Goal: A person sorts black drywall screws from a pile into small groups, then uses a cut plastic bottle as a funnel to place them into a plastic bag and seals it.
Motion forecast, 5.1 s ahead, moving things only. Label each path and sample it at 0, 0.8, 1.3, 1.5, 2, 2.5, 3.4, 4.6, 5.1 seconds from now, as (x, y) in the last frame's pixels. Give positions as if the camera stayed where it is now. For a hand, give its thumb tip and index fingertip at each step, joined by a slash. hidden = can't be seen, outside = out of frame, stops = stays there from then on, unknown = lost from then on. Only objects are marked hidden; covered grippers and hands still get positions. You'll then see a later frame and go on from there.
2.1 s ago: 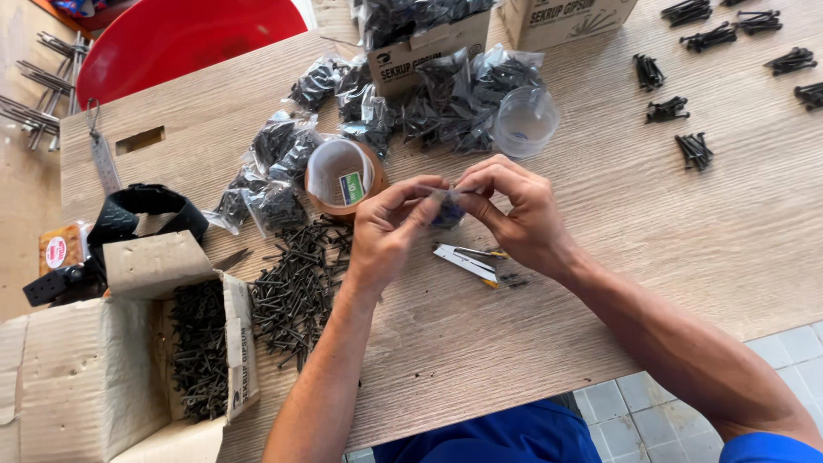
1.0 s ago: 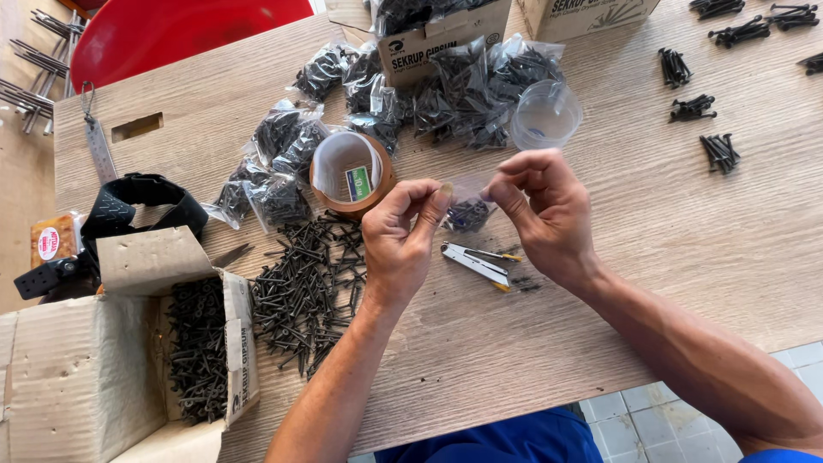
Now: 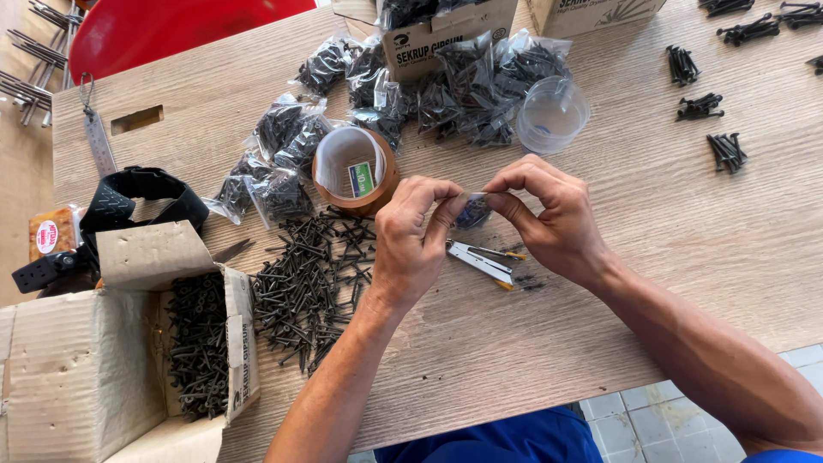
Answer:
small clear bag of black screws: (471, 210) (457, 225) (463, 218) (463, 219) (470, 215) (468, 214) (470, 215) (470, 219) (470, 223)
left hand: (462, 195)/(464, 196) (445, 203)/(446, 187) (448, 196)/(451, 177) (478, 218)/(469, 197) (469, 202)/(472, 197) (461, 198)/(461, 195) (459, 192)/(460, 186) (452, 189)/(449, 176) (458, 200)/(464, 185)
right hand: (484, 194)/(486, 192) (473, 223)/(472, 215) (479, 215)/(475, 184) (484, 208)/(483, 184) (482, 203)/(482, 182) (487, 196)/(487, 191) (464, 233)/(478, 162) (489, 199)/(490, 188) (485, 212)/(478, 188)

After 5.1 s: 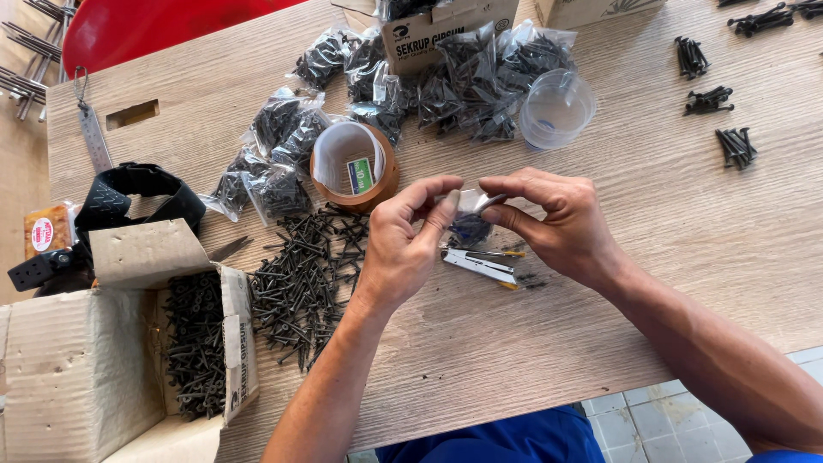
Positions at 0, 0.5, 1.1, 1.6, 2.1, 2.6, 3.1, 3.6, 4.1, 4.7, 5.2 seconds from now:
small clear bag of black screws: (469, 221) (463, 218) (466, 218) (472, 216) (469, 213) (452, 206) (461, 212) (464, 218) (467, 223) (498, 202) (492, 197)
white and yellow stapler: (482, 265) (482, 265) (482, 265) (482, 265) (482, 265) (481, 267) (512, 186) (509, 190) (506, 201) (542, 172) (545, 219)
left hand: (457, 198)/(464, 182) (451, 191)/(446, 164) (458, 193)/(454, 173) (465, 195)/(467, 192) (459, 189)/(461, 190) (439, 179)/(439, 183) (457, 190)/(461, 192) (461, 194)/(465, 193) (500, 230)/(487, 191) (478, 213)/(477, 203) (493, 224)/(469, 196)
right hand: (485, 210)/(478, 185) (484, 206)/(479, 188) (485, 204)/(482, 199) (487, 198)/(487, 198) (489, 194)/(492, 185) (496, 287)/(498, 263) (493, 210)/(500, 169) (487, 211)/(493, 180) (491, 219)/(498, 190) (532, 183)/(544, 153) (523, 230)/(542, 192)

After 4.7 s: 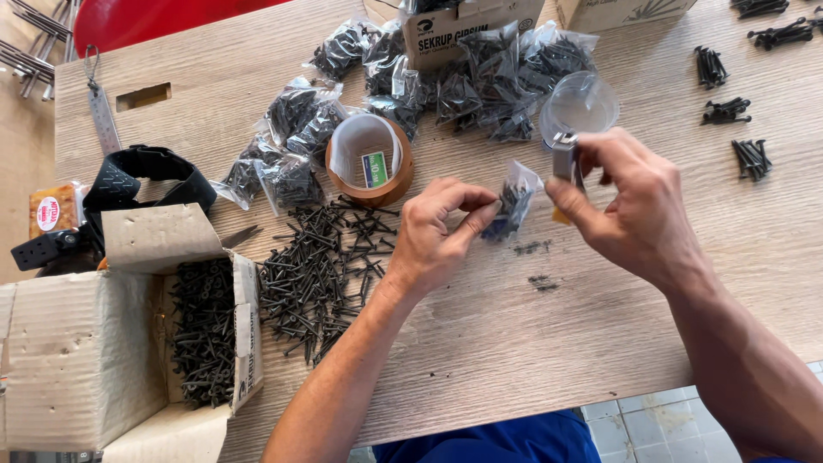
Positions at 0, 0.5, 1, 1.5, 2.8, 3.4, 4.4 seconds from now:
small clear bag of black screws: (511, 203) (504, 198) (518, 195) (500, 206) hidden (587, 77) (587, 77)
white and yellow stapler: (564, 174) (560, 222) (568, 237) stops
left hand: (495, 212)/(494, 202) (506, 225)/(483, 195) (538, 234)/(468, 159) (535, 231)/(524, 199) (299, 138)/(292, 132) (352, 141)/(338, 136) (498, 226)/(475, 232)
right hand: (551, 185)/(564, 155) (536, 232)/(556, 195) (512, 225)/(522, 215) (515, 234)/(509, 175) (468, 74)/(469, 65) (381, 164)/(392, 161) (555, 160)/(579, 132)

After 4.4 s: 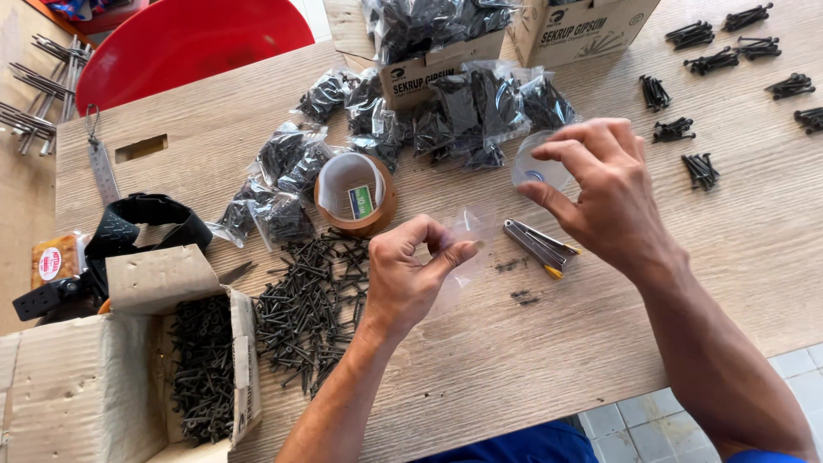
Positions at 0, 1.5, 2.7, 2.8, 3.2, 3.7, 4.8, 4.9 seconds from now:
cut clear plastic bottle funnel: (541, 163) (506, 199) (616, 184) (615, 177) (610, 186) (616, 161) (592, 174) (592, 179)
small clear plastic bag: (457, 253) (450, 248) hidden hidden (489, 193) hidden hidden hidden
small bunch of black screws: (700, 170) (700, 170) (678, 166) (671, 166) (645, 189) (617, 167) hidden hidden
left hand: (475, 244)/(456, 251) (487, 250)/(468, 211) (579, 212)/(568, 187) (579, 208)/(567, 185) (576, 211)/(566, 186) (588, 194)/(587, 157) (564, 198)/(557, 162) (562, 201)/(556, 162)
right hand: (522, 182)/(541, 155) (526, 240)/(531, 225) (676, 183)/(689, 181) (669, 192)/(681, 188) (638, 196)/(642, 197) (643, 199)/(647, 145) (650, 191)/(666, 194) (654, 183)/(663, 183)

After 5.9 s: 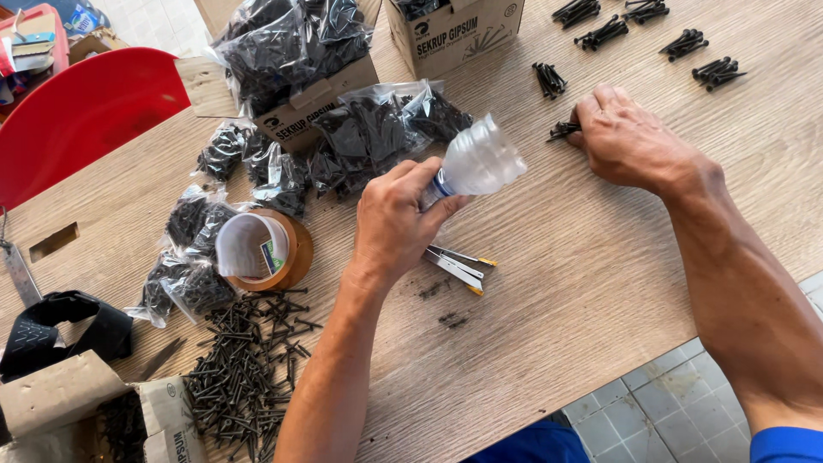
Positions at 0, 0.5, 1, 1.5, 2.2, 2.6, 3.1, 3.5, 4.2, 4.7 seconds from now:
cut clear plastic bottle funnel: (478, 161) (489, 176) (465, 148) (466, 139) (479, 179) (460, 157) (502, 155) (548, 152) stops
small clear plastic bag: (407, 192) (393, 184) (431, 223) (425, 208) (388, 181) (419, 209) (452, 218) hidden hidden hidden
small bunch of black screws: (564, 130) (547, 145) (472, 158) hidden hidden hidden hidden hidden hidden hidden
small bunch of black screws: (549, 80) (549, 80) (549, 80) (534, 85) (496, 181) (468, 171) hidden hidden hidden hidden
small bunch of black screws: (716, 73) (716, 73) (716, 73) (716, 73) (716, 73) (716, 73) (706, 87) (611, 125) (552, 157) (555, 152)
left hand: (467, 198)/(442, 164) (475, 207)/(453, 182) (468, 197)/(461, 161) (459, 191)/(444, 151) (468, 211)/(452, 179) (460, 206)/(457, 161) (491, 210)/(482, 165) (528, 184)/(505, 172) (536, 181)/(518, 152) (540, 182)/(525, 146)
right hand: (565, 139)/(586, 135) (551, 156)/(560, 161) (583, 86)/(588, 87) (529, 95)/(549, 89) (495, 186)/(511, 171) (764, 45)/(719, 29) (696, 100)/(711, 90) (611, 135)/(625, 144) (606, 137)/(610, 121) (576, 150)/(582, 130)

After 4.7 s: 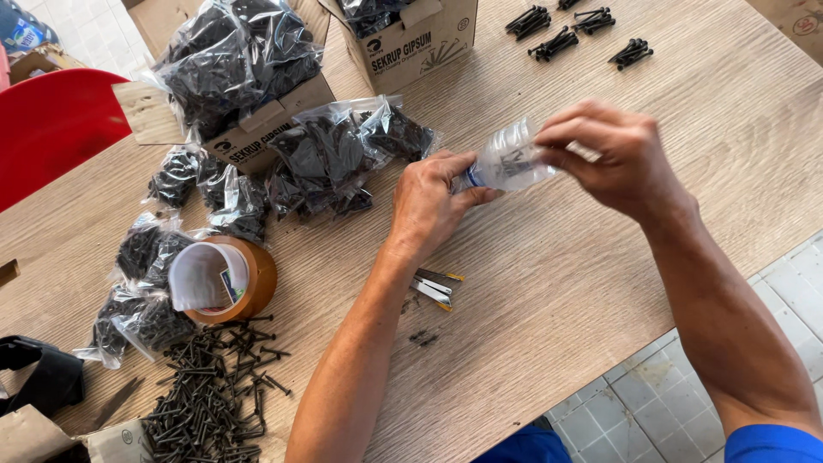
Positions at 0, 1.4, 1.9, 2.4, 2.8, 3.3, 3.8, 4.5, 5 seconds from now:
cut clear plastic bottle funnel: (509, 158) (486, 165) (495, 144) (468, 121) (473, 125) (466, 126) (351, 242) (76, 337) (152, 338)
small clear plastic bag: hidden hidden hidden hidden (426, 174) (419, 180) (314, 294) (167, 374) (201, 383)
small bunch of black screws: (630, 54) (560, 121) (501, 149) hidden hidden hidden hidden hidden hidden
left hand: (501, 193)/(485, 157) (474, 199)/(453, 181) (485, 190)/(474, 142) (466, 180)/(461, 150) (469, 181)/(461, 157) (463, 187)/(453, 169) (356, 296)/(342, 256) (156, 365)/(138, 348) (238, 362)/(233, 342)
right hand: (532, 160)/(537, 141) (555, 137)/(562, 132) (560, 166)/(566, 152) (570, 78)/(588, 83) (552, 92)/(561, 85) (556, 160)/(565, 164) (553, 159)/(563, 157) (213, 280)/(211, 277) (179, 403)/(124, 285)

